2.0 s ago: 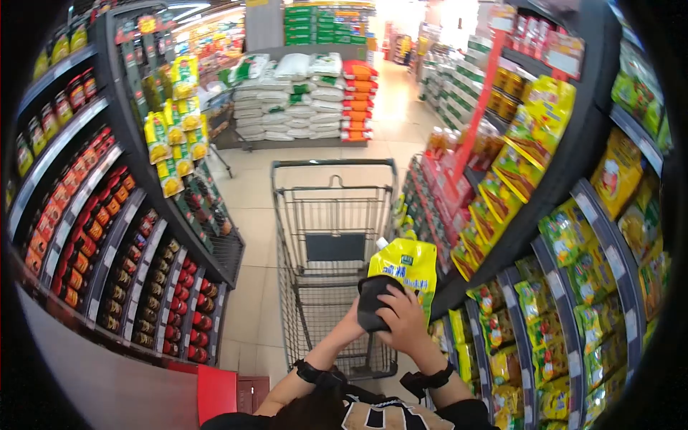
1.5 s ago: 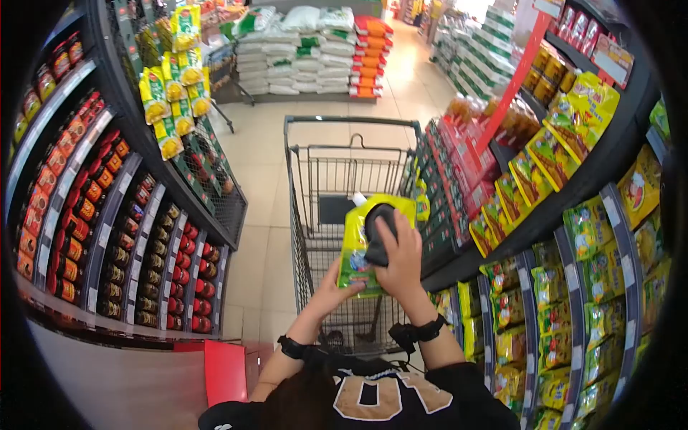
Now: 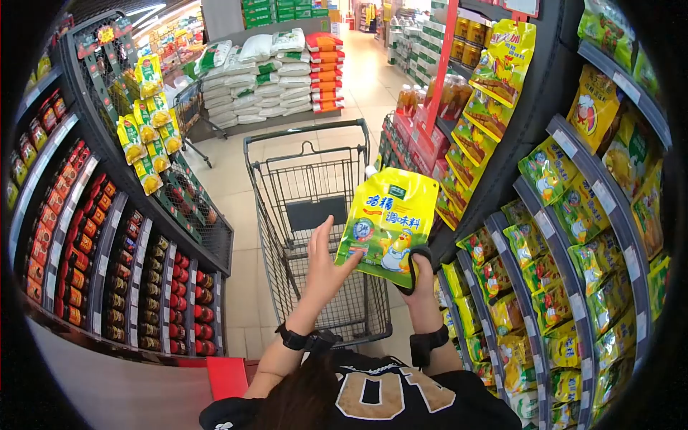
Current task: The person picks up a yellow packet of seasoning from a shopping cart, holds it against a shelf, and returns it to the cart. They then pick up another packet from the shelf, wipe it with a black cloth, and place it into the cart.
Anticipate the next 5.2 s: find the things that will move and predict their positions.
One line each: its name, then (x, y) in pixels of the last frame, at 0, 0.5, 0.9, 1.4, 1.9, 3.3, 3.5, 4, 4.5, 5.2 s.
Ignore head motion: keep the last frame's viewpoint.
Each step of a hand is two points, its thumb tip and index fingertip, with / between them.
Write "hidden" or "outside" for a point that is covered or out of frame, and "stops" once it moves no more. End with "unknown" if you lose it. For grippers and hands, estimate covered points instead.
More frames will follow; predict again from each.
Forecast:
yellow seasoning pouch with spout: (387, 224) (362, 215) (358, 236) (375, 243) (326, 232) (363, 219) (318, 229) (327, 220) (319, 229) (342, 275)
black and yellow cloth: (415, 267) (367, 256) (379, 219) (356, 237) (381, 245) (402, 252) (354, 257) (330, 240) (336, 223) (375, 297)
left hand: (357, 255)/(331, 220) (353, 262)/(365, 239) (365, 268)/(369, 253) (340, 254)/(359, 245) (315, 244)/(334, 230) (335, 254)/(315, 232) (337, 245)/(320, 231) (309, 237)/(321, 225) (296, 229)/(313, 218) (324, 271)/(326, 271)
right hand: (413, 255)/(401, 239) (355, 285)/(358, 247) (364, 250)/(376, 203) (350, 271)/(347, 228) (366, 269)/(390, 225) (393, 242)/(397, 235) (360, 267)/(351, 245) (317, 266)/(320, 225) (329, 229)/(342, 197) (365, 291)/(366, 286)

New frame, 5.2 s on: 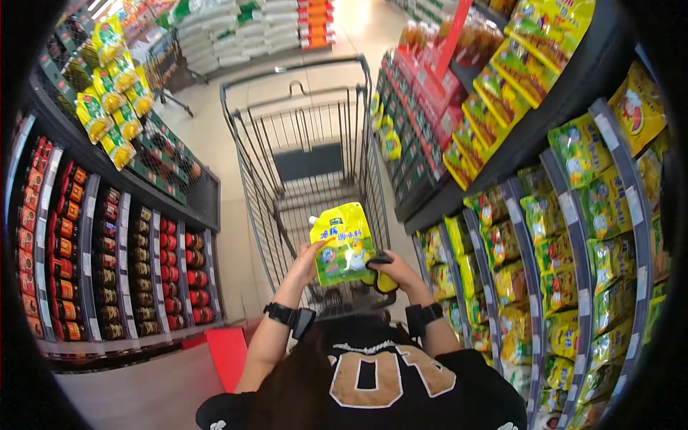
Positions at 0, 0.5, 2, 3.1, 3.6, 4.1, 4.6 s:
yellow seasoning pouch with spout: (343, 245) (351, 259) (364, 275) (325, 199) stops
yellow seasoning pouch with spout: (581, 150) (581, 150) (581, 150) (583, 150) (467, 222) (438, 185) (435, 171)
black and yellow cloth: (382, 272) (382, 287) (617, 242) (593, 185) (482, 253) (467, 219) (493, 195)
left hand: (323, 243)/(324, 241) (332, 260)/(321, 244) (375, 271)/(376, 257) (361, 243)/(356, 241) (344, 219)/(330, 213) (392, 184)/(389, 186) (433, 170)/(431, 171)
right hand: (371, 266)/(372, 258) (373, 281)/(381, 274) (625, 235)/(633, 241) (601, 172)/(597, 172) (481, 244)/(485, 233) (464, 209)/(464, 195) (495, 197)/(497, 177)

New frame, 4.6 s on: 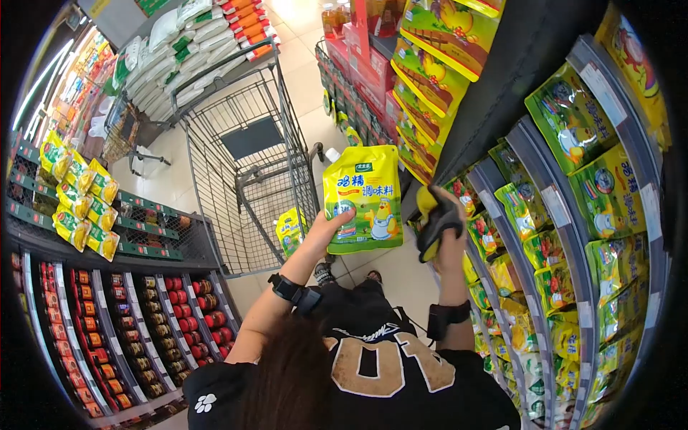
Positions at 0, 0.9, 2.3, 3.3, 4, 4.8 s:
yellow seasoning pouch with spout: (362, 200) (343, 183) (327, 183) (289, 156) (310, 204) (268, 204)
black and yellow cloth: (436, 221) (298, 189) (299, 165) (335, 179) (241, 183) (241, 210)
left hand: (351, 210)/(355, 205) (285, 185)/(311, 188) (283, 203)/(287, 189) (219, 173)/(226, 166) (243, 194)/(261, 190) (212, 198)/(229, 184)
right hand: (439, 224)/(440, 194) (288, 204)/(304, 156) (299, 164)/(315, 129) (348, 163)/(333, 157) (240, 193)/(230, 162) (242, 226)/(237, 192)

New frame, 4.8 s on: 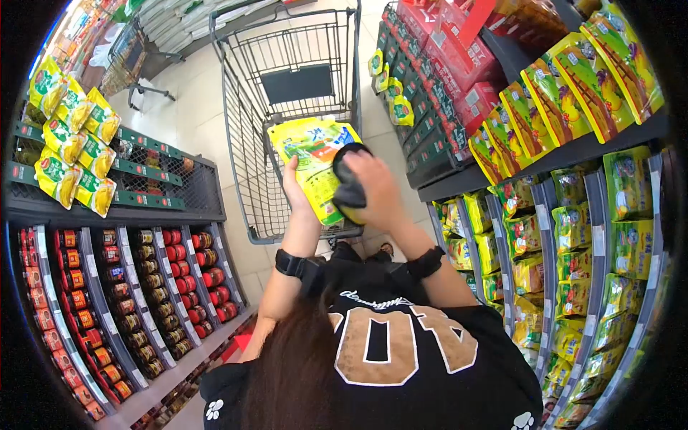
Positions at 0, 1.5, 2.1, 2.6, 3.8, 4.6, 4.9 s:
yellow seasoning pouch with spout: (317, 163) (324, 190) stops
black and yellow cloth: (350, 182) (443, 193) (459, 202) (421, 215) (460, 353) (469, 405) (460, 402)
left hand: (295, 155)/(319, 140) (423, 170)/(441, 182) (427, 174)/(427, 162) (422, 193)/(426, 190) (468, 364)/(473, 351) (468, 401)/(483, 390) (461, 408)/(478, 398)
right hand: (344, 202)/(351, 158) (474, 207)/(471, 195) (508, 218)/(499, 207) (446, 234)/(449, 223) (460, 361)/(465, 346) (460, 419)/(465, 416) (447, 407)/(452, 404)

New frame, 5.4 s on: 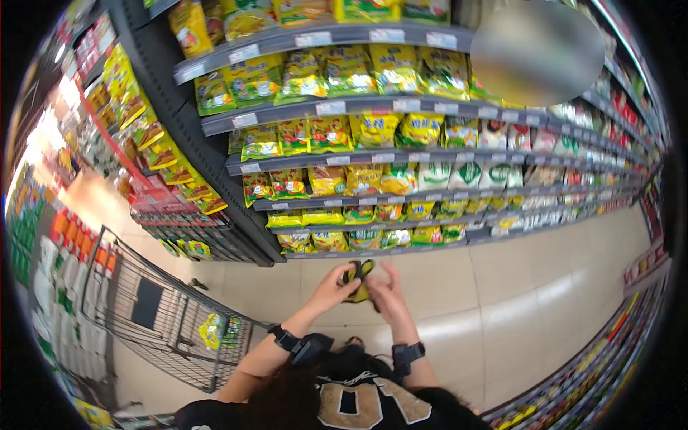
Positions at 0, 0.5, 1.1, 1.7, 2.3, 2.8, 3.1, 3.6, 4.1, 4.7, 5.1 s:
yellow seasoning pouch with spout: (256, 80) (256, 80) (256, 80) (256, 80) (250, 83) (245, 87) (232, 86) (206, 195) (217, 193) (205, 215) (166, 271)
black and yellow cloth: (359, 282) (320, 285) (247, 276) (205, 252) (210, 231) (204, 230) (189, 226) (214, 187) (196, 193) (196, 200) (135, 248)
left hand: (357, 285)/(352, 268) (332, 304)/(330, 283) (238, 274)/(245, 269) (196, 250)/(205, 247) (200, 229)/(206, 225) (194, 229)/(201, 225) (181, 223)/(186, 219) (220, 207)/(221, 185) (206, 205)/(197, 188) (208, 213)/(203, 193) (148, 251)/(136, 236)
right hand: (376, 282)/(380, 267) (338, 285)/(325, 285) (244, 269)/(247, 265) (250, 127)/(259, 108) (252, 79)/(265, 77) (241, 80)/(254, 81) (236, 67)/(238, 73) (229, 202)/(229, 203) (236, 179)/(219, 186) (225, 189)/(211, 197) (168, 241)/(165, 252)

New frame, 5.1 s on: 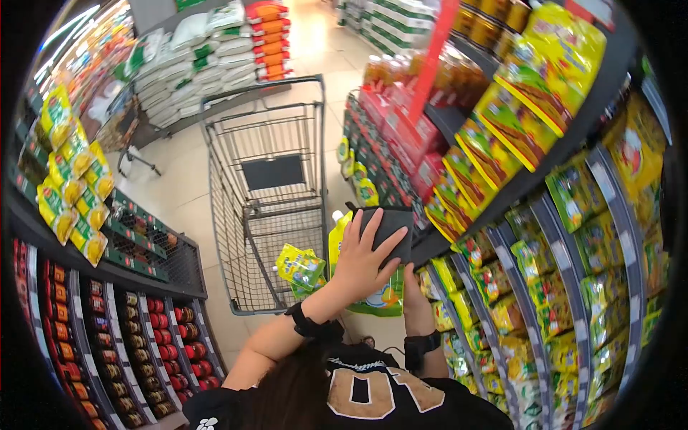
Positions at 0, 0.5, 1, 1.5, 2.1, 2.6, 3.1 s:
yellow seasoning pouch with spout: (368, 263) (312, 218) (333, 195) (324, 183) (319, 185) (317, 240) (298, 248)
black and yellow cloth: (384, 234) (294, 199) (312, 210) (336, 191) (291, 192) (287, 254) (274, 268)
left hand: (396, 261)/(405, 232) (307, 222)/(303, 193) (324, 231)/(324, 206) (352, 209)/(348, 185) (302, 191)/(283, 190) (308, 250)/(298, 252) (289, 262)/(276, 264)
right hand: (413, 258)/(390, 251) (340, 217)/(320, 216) (368, 198)/(350, 192) (353, 178)/(331, 181) (338, 167)/(318, 175) (331, 227)/(329, 232) (318, 241)/(314, 239)

